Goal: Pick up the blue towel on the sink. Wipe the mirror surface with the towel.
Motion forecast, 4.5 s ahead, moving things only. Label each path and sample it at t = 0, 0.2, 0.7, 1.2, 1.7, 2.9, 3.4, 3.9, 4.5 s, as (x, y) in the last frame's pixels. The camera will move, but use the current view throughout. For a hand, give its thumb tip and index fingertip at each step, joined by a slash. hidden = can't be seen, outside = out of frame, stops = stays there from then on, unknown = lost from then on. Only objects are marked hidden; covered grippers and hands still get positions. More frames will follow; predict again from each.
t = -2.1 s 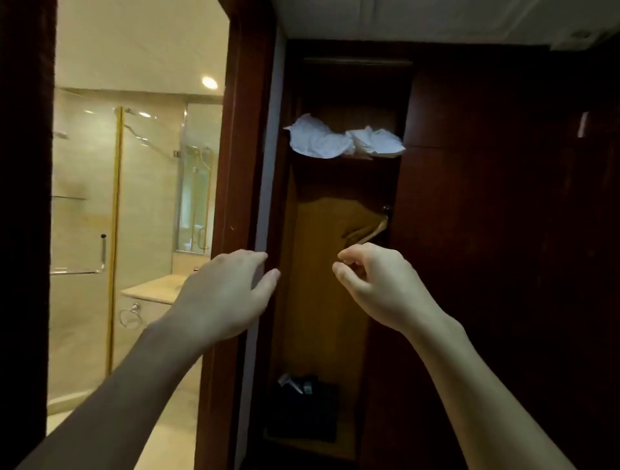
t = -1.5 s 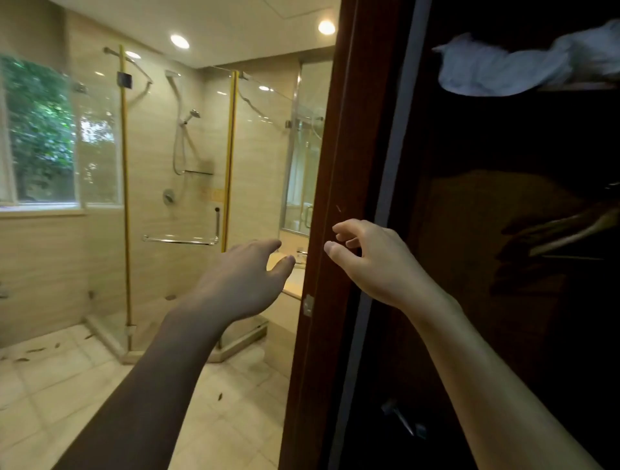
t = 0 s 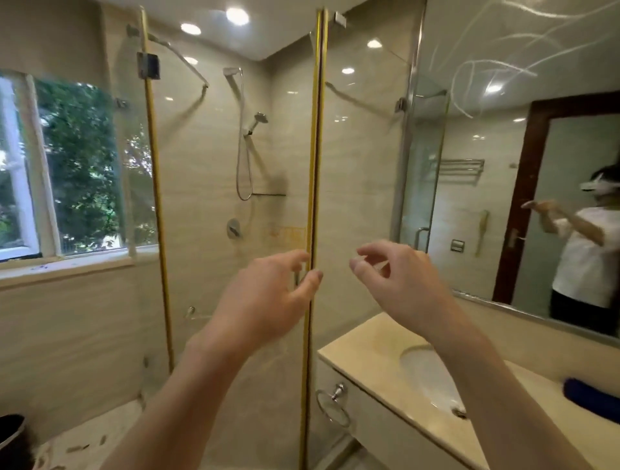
blue towel: (594, 400) (594, 400) (594, 400) (594, 400) (607, 399) (604, 392) (586, 397) (561, 420) outside
left hand: (324, 265)/(313, 248) (398, 269)/(390, 257) (490, 302)/(489, 300) (550, 344)/(548, 345) (593, 389)/(579, 386) (583, 371)/(586, 383) (576, 366)/(581, 378) (549, 385)/(548, 386) (559, 454)/(559, 443)
right hand: (349, 256)/(351, 249) (422, 265)/(422, 264) (519, 310)/(527, 312) (587, 359)/(600, 364) outside outside (616, 385)/(603, 391) (582, 410)/(596, 431) outside

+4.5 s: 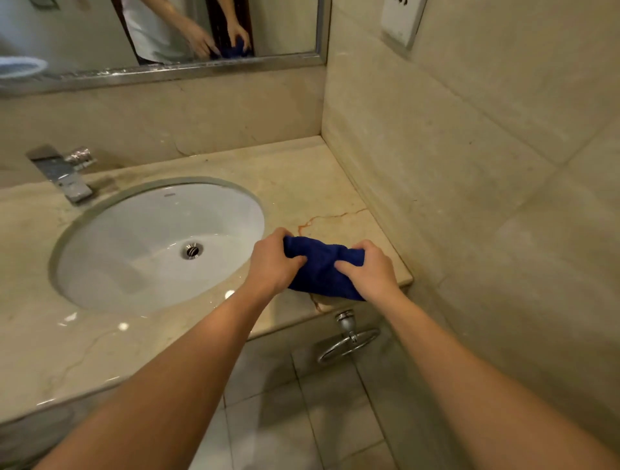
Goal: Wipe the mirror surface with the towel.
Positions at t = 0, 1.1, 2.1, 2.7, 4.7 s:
blue towel: (325, 267) (318, 251) (319, 257) (318, 251) hidden
left hand: (301, 256)/(294, 241) (313, 232)/(307, 224) (314, 239)/(316, 233) (314, 234)/(317, 228) unknown
right hand: (337, 261)/(349, 250) (330, 251)/(349, 259) (333, 258)/(349, 271) (336, 249)/(350, 266) unknown

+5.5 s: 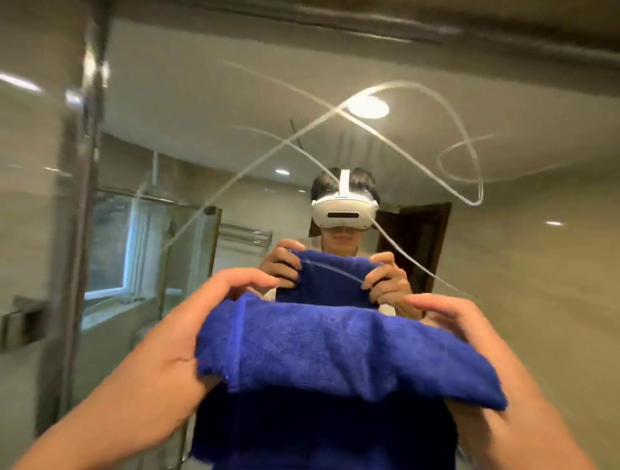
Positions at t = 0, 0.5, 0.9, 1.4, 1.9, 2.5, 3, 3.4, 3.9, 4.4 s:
blue towel: (338, 412) (199, 172) (70, 40) (87, 13) (130, 11) (156, 24) (162, 32) (177, 31) (251, 40) (195, 37)

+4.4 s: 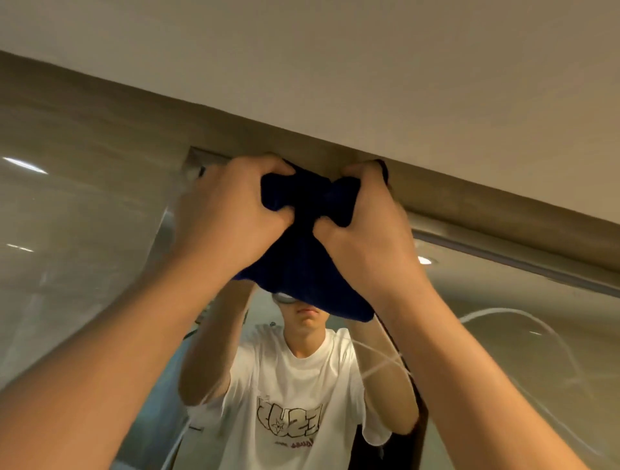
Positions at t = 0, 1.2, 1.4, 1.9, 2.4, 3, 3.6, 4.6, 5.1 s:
blue towel: (306, 242) (238, 224) (237, 223) (426, 275) (263, 229) (445, 277) (584, 319) (588, 324) (449, 284)
left hand: (294, 202)/(300, 162) (237, 189)/(248, 149) (224, 184)/(237, 148) (415, 237)/(416, 201) (255, 196)/(263, 160) (420, 231)/(433, 207) (559, 268)/(554, 244) (581, 275)/(571, 247) (461, 245)/(456, 213)
right hand: (317, 211)/(337, 168) (265, 192)/(297, 146) (255, 180)/(282, 152) (450, 236)/(467, 225) (294, 191)/(321, 155) (475, 229)/(494, 229) (587, 273)/(585, 258) (615, 285)/(610, 264) (490, 249)/(499, 228)

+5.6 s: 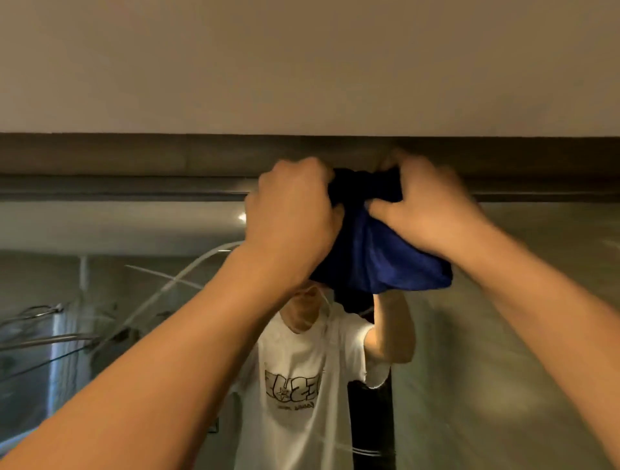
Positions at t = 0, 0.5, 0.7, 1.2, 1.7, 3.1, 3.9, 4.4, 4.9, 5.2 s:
blue towel: (366, 236) (302, 238) (363, 236) (467, 238) (462, 236) outside outside outside outside outside
left hand: (341, 197)/(329, 186) (297, 201)/(294, 181) (352, 201)/(346, 188) (460, 197)/(456, 177) (451, 199)/(454, 184) outside outside outside outside outside
right hand: (357, 200)/(370, 173) (320, 187)/(336, 146) (383, 190)/(401, 147) (482, 197)/(501, 174) (476, 195)/(492, 170) outside outside outside outside outside

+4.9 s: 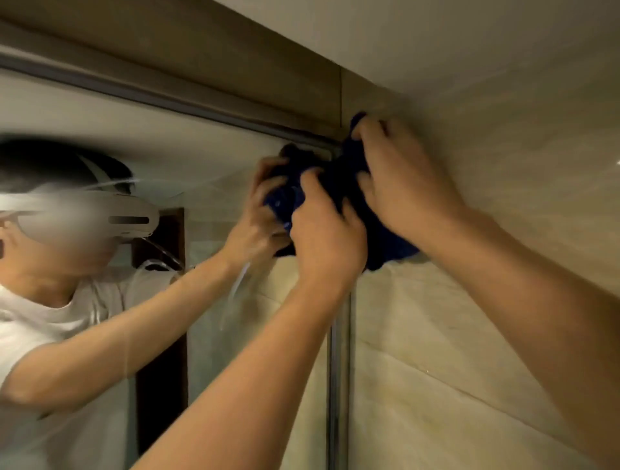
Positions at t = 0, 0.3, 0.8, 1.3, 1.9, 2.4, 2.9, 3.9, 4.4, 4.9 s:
blue towel: (353, 199) (349, 199) (341, 321) (350, 235) (335, 282) (342, 277) (355, 242) (340, 289) (335, 407) (339, 352)
left hand: (340, 199)/(324, 176) (347, 201)/(340, 192) (343, 326)/(338, 307) (338, 228)/(335, 217) (345, 295)/(331, 266) (339, 286)/(328, 258) (344, 237)/(338, 217) (342, 300)/(325, 272) (344, 436)/(328, 402) (328, 347)/(315, 324)
right hand: (365, 166)/(360, 129) (350, 163)/(344, 136) (343, 292)/(337, 264) (345, 193)/(343, 169) (344, 250)/(343, 232) (347, 240)/(339, 210) (344, 180)/(340, 161) (350, 251)/(347, 233) (347, 418)/(346, 392) (347, 314)/(345, 303)

